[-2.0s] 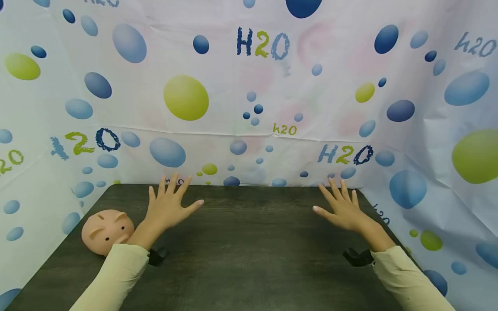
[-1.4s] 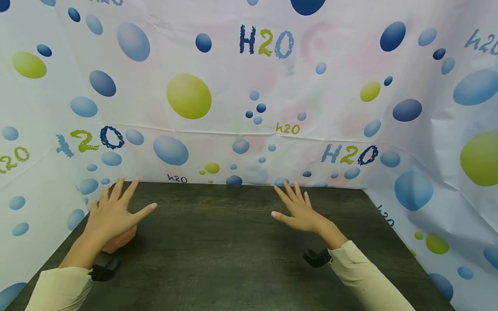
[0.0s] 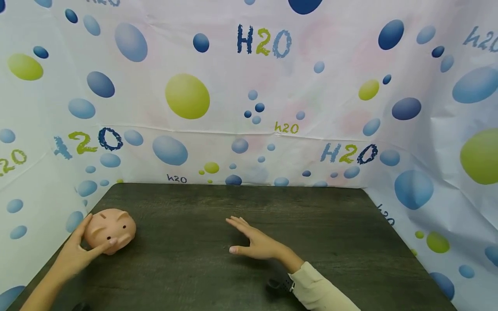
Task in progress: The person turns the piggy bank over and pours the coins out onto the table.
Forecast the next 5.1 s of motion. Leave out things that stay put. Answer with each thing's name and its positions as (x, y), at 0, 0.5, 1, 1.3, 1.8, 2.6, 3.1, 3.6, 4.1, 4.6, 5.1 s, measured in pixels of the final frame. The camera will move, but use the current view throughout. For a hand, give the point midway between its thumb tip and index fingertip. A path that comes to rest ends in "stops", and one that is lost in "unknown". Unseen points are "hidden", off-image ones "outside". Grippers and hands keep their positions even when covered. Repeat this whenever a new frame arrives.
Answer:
pink piggy bank: (110, 231) (111, 231) (111, 231) (115, 229) (128, 221) (157, 216) (185, 219) (208, 225) (227, 234) (234, 236) (236, 236)
left hand: (96, 226) (98, 227) (100, 225) (104, 222) (115, 214) (143, 207) (175, 210) (199, 215) (219, 222) (224, 224) (227, 225)

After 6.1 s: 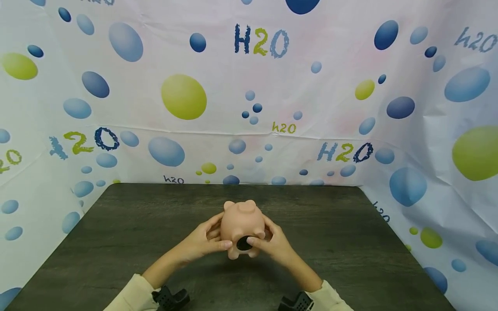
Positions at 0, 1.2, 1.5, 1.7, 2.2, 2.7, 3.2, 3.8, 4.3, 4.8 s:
pink piggy bank: (243, 229) (245, 233) (244, 233) (244, 231) (239, 223) (236, 221) (238, 221) (241, 224) (241, 226) (242, 227)
round black plug: (244, 243) (248, 238) (248, 238) (248, 236) (244, 229) (244, 227) (247, 228) (253, 230) (252, 231) (252, 234)
left hand: (229, 225) (238, 236) (237, 235) (238, 233) (232, 226) (230, 223) (233, 222) (237, 223) stops
right hand: (249, 225) (255, 232) (253, 232) (253, 231) (269, 218) (256, 225) (250, 228) (252, 231) (251, 233) (251, 235)

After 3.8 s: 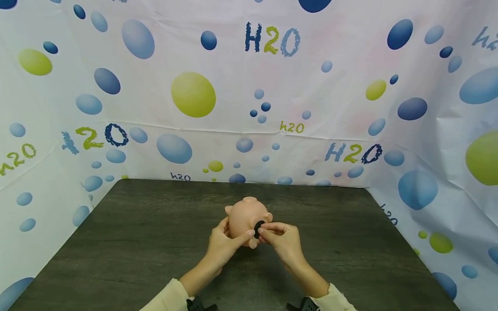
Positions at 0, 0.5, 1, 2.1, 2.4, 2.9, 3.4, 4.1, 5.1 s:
round black plug: (260, 229) (259, 230) (259, 233) (260, 236) (260, 232) (262, 231) (260, 232) (269, 225) (305, 227)
right hand: (259, 230) (258, 231) (258, 234) (258, 238) (258, 234) (260, 235) (259, 235) (265, 228) (304, 228)

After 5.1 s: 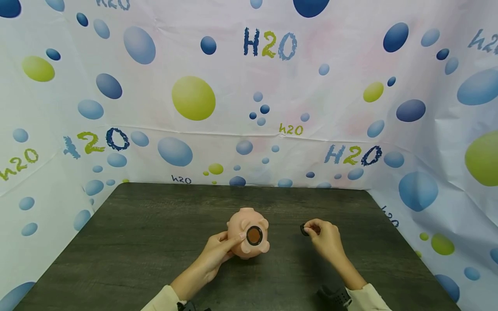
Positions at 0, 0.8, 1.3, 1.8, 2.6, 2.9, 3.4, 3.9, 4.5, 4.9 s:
round black plug: (304, 229) (309, 239) stops
right hand: (304, 230) (309, 239) (308, 240) (308, 241) (282, 232) (272, 236) (267, 236) (266, 234) stops

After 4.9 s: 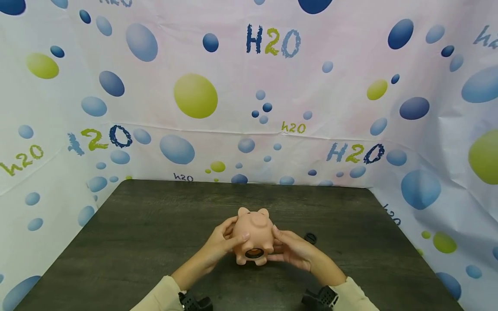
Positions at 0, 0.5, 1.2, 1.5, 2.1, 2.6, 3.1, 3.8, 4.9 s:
pink piggy bank: (253, 236) (255, 235) (256, 226) (257, 221) (255, 227) (256, 226) (254, 229) (256, 218) (253, 236)
right hand: (265, 231) (264, 231) (265, 223) (268, 221) (266, 227) (265, 225) (263, 225) (269, 219) (263, 233)

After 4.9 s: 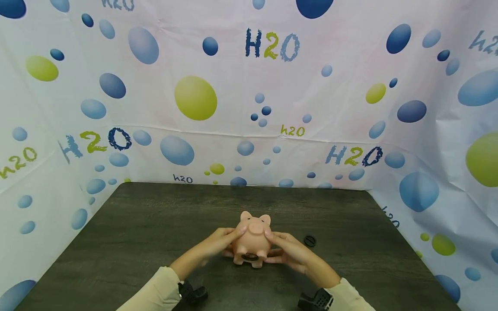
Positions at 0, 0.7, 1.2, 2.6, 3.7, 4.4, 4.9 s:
pink piggy bank: (252, 239) (254, 233) (252, 241) (254, 241) (252, 233) (254, 228) (253, 240)
left hand: (244, 232) (244, 225) (241, 237) (245, 233) (242, 230) (243, 222) (245, 231)
right hand: (262, 235) (265, 227) (263, 238) (265, 238) (262, 232) (264, 224) (262, 233)

